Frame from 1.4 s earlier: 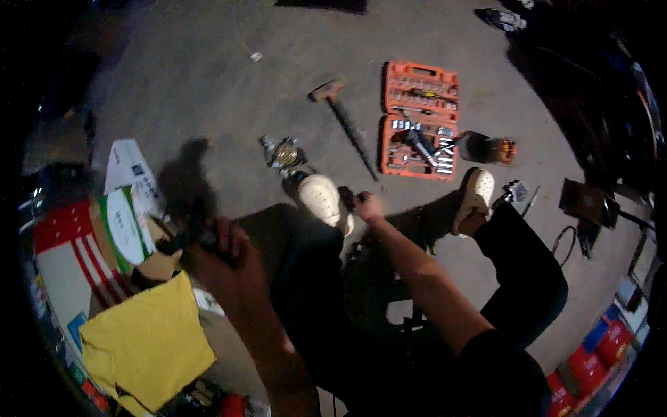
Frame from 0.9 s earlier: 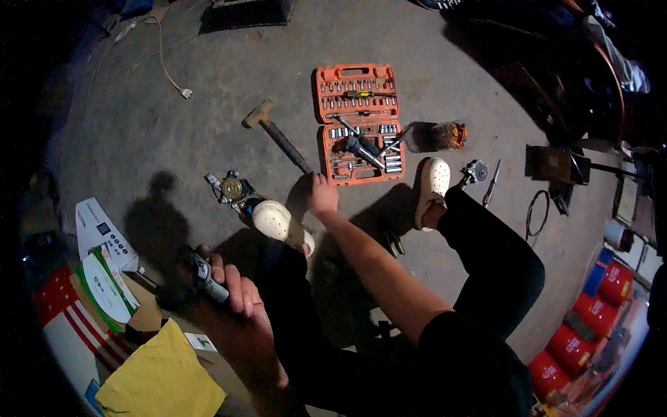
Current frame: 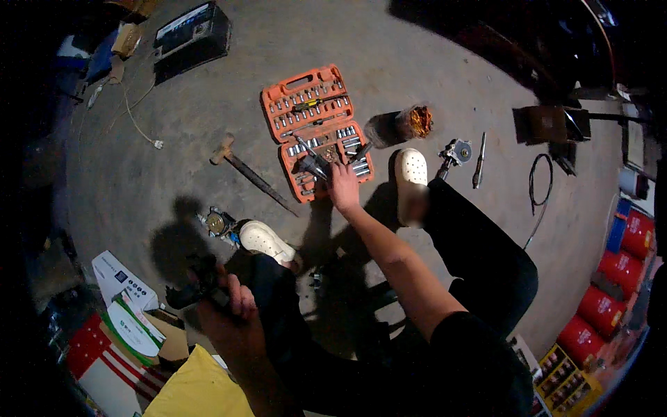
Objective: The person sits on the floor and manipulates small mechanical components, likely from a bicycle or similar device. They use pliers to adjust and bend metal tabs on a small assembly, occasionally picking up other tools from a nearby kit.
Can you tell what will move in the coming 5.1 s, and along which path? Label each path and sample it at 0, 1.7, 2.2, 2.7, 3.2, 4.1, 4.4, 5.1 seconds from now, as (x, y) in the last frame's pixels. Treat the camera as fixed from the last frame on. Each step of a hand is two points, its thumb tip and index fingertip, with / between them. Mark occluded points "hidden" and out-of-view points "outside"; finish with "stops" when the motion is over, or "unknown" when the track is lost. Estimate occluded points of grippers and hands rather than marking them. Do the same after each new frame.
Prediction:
grey metal mechanical assembly: (203, 284) (215, 279) (211, 286) (235, 280) (234, 270) (270, 299) (284, 311) (301, 305)
yellow and black screwdriver: (311, 104) (329, 104) (346, 298) (335, 317) (335, 308) (327, 295) (341, 294) (358, 275)
left hand: (192, 281)/(207, 262) (209, 271)/(223, 265) (182, 277)/(220, 259) (202, 264)/(251, 251) (218, 247)/(260, 268) (234, 276)/(271, 256) (247, 292)/(279, 267) (259, 278)/(294, 257)
right hand: (331, 181)/(334, 164) (323, 109)/(338, 107) (358, 302)/(355, 274) (351, 319)/(348, 295) (352, 309)/(348, 286) (309, 318)/(309, 289) (316, 312)/(314, 298) (337, 304)/(329, 298)

